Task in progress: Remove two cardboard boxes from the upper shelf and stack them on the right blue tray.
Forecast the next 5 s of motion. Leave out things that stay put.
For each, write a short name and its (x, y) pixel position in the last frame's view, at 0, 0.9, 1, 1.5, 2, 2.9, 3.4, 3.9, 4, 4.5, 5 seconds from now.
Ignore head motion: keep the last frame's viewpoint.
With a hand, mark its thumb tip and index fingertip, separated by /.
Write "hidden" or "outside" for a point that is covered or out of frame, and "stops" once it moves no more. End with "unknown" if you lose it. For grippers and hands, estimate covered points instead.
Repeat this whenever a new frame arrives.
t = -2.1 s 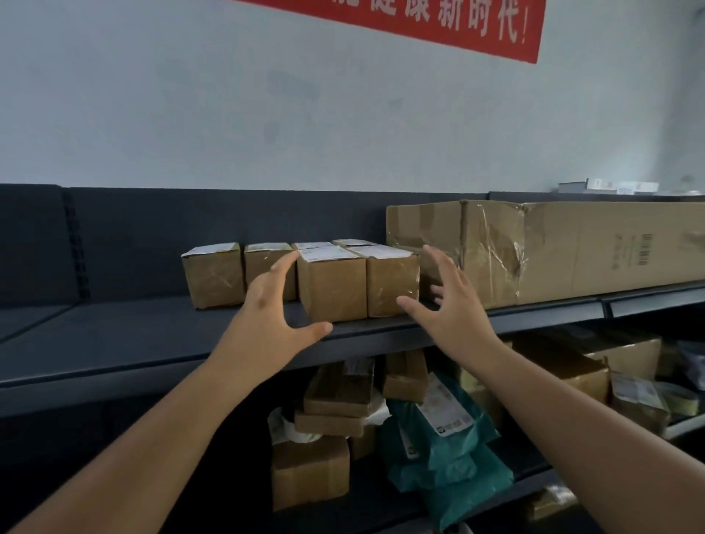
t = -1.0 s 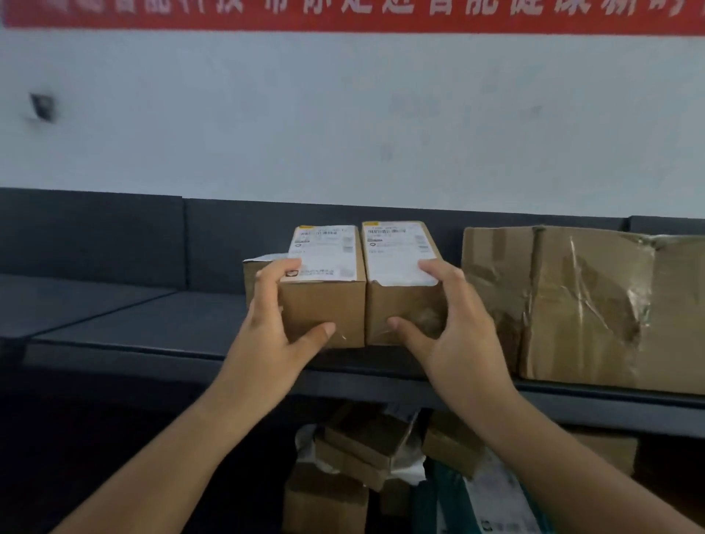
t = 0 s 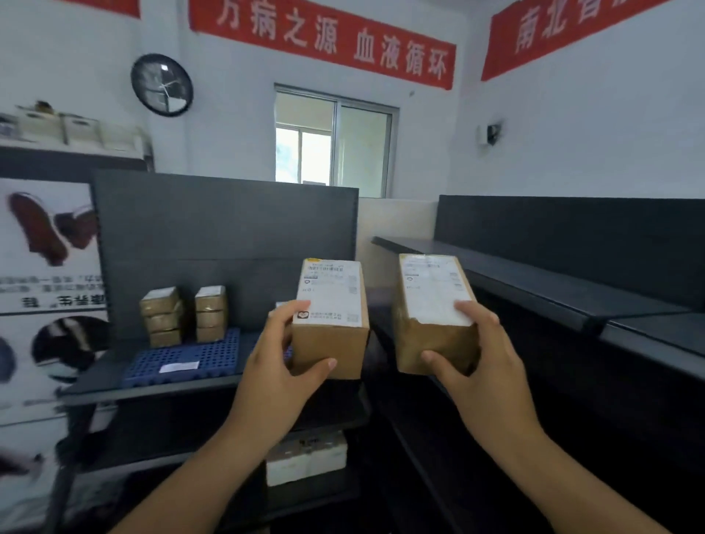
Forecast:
small labeled cardboard box: (331, 317) (295, 293) (295, 289) (289, 283) (288, 292) stops
small labeled cardboard box: (434, 313) (349, 283) (348, 279) (330, 275) (319, 283) (324, 285) (322, 281) (322, 281) (322, 281) hidden hidden
left hand: (335, 362)/(311, 305) (302, 311)/(288, 282) (302, 306)/(289, 279) (293, 297)/(286, 275) (290, 302)/(283, 284) (294, 304)/(282, 280) (305, 292)/(300, 267) (340, 278)/(338, 259) (348, 280)/(348, 261) (405, 290)/(418, 270) (502, 353)/(530, 311)
right hand: (425, 357)/(453, 304) (347, 301)/(359, 277) (345, 294)/(356, 272) (329, 289)/(336, 271) (318, 295)/(324, 280) (321, 301)/(327, 282) (329, 298)/(339, 277) (361, 286)/(373, 274) (369, 284)/(383, 273) (415, 299)/(438, 283) (525, 384)/(590, 360)

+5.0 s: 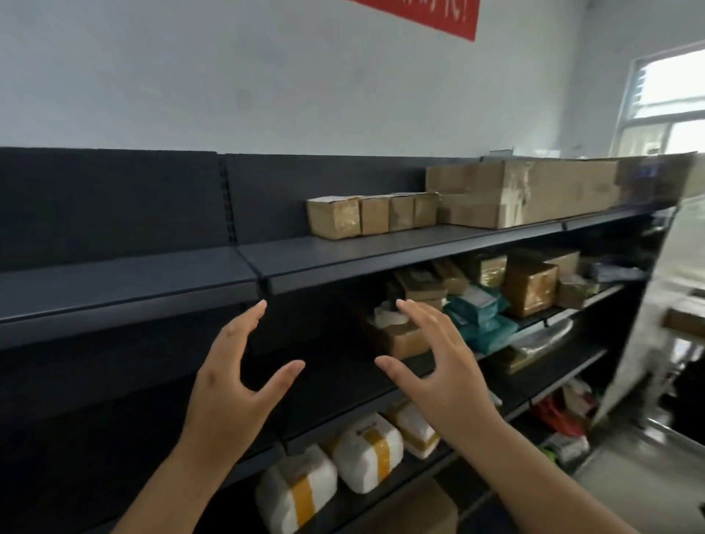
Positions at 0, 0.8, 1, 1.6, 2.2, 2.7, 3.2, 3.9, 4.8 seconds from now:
small labeled cardboard box: (334, 217) (334, 217) (334, 217) (334, 217) (340, 216) (354, 218) (394, 204) (324, 370) hidden
small labeled cardboard box: (373, 215) (373, 215) (373, 215) (373, 215) (372, 210) (388, 212) (424, 197) (365, 242) hidden
left hand: (299, 367)/(267, 303) (423, 254)/(397, 217) (426, 233)/(401, 199) (371, 209)/(346, 180) (350, 222)/(328, 195) (356, 222)/(344, 198) (387, 219)/(376, 189) (293, 452)/(277, 378) unknown
right hand: (379, 359)/(394, 298) (479, 250)/(487, 217) (472, 228)/(480, 198) (404, 201)/(403, 175) (369, 213)/(368, 194) (383, 216)/(377, 192) (407, 214)/(405, 184) (328, 296)/(323, 228) unknown

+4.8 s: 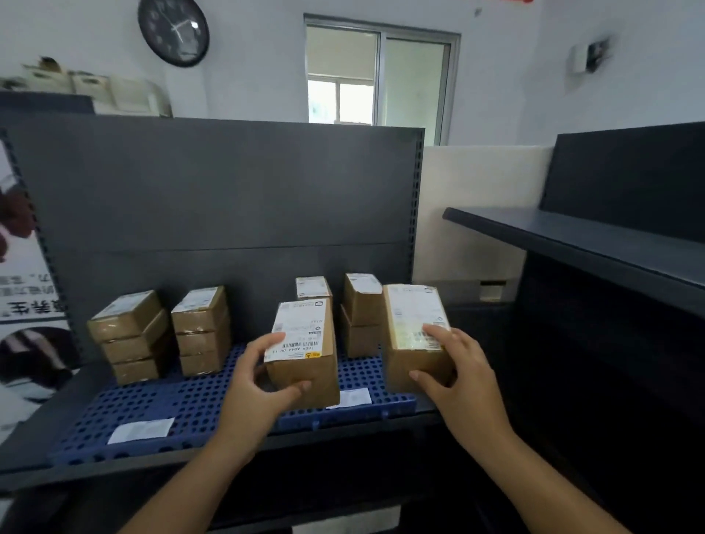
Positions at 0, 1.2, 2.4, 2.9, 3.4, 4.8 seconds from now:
small labeled cardboard box: (303, 352) (324, 353) (326, 370) stops
small labeled cardboard box: (416, 336) (373, 349) (371, 368) stops
left hand: (310, 387)/(288, 338) (330, 388)/(314, 348) (489, 413)/(496, 332) unknown
right hand: (415, 377)/(422, 330) (370, 378)/(374, 339) (582, 475)/(670, 417) unknown

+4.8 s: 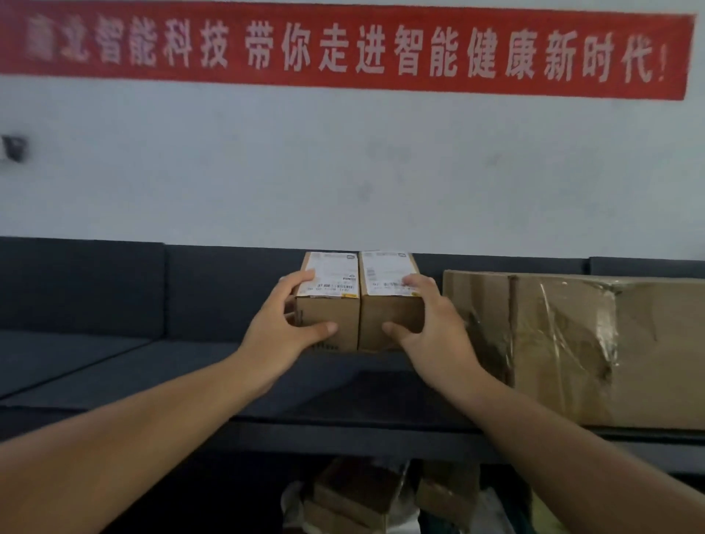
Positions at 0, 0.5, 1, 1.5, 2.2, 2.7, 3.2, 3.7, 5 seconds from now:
small labeled cardboard box: (328, 302) outside hidden hidden hidden hidden hidden hidden hidden
small labeled cardboard box: (391, 301) (187, 366) hidden hidden outside outside outside outside outside
left hand: (334, 326)/(315, 272) outside unknown
right hand: (384, 323)/(400, 275) (182, 425)/(206, 341) unknown

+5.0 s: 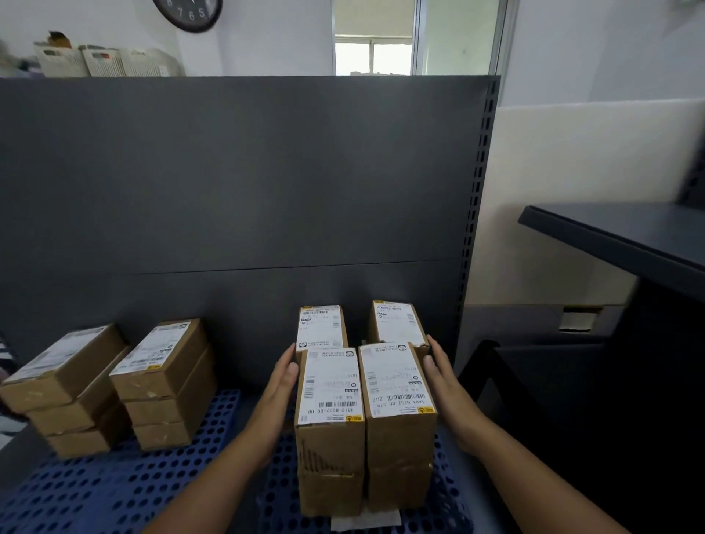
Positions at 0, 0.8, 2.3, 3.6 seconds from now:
flat labeled cardboard box: (63, 368) (63, 368) (63, 368) (81, 364)
flat labeled cardboard box: (159, 360) (159, 360) (159, 360) (143, 360)
flat labeled cardboard box: (164, 405) (164, 405) (164, 405) (147, 413)
flat labeled cardboard box: (170, 434) (170, 434) (170, 434) (154, 437)
left hand: (297, 362)/(300, 339) (293, 357)/(298, 339) (2, 486)/outside (78, 444)/(13, 381)
right hand: (421, 356)/(425, 333) (426, 343)/(421, 326) (108, 422)/(114, 347) (147, 423)/(142, 364)

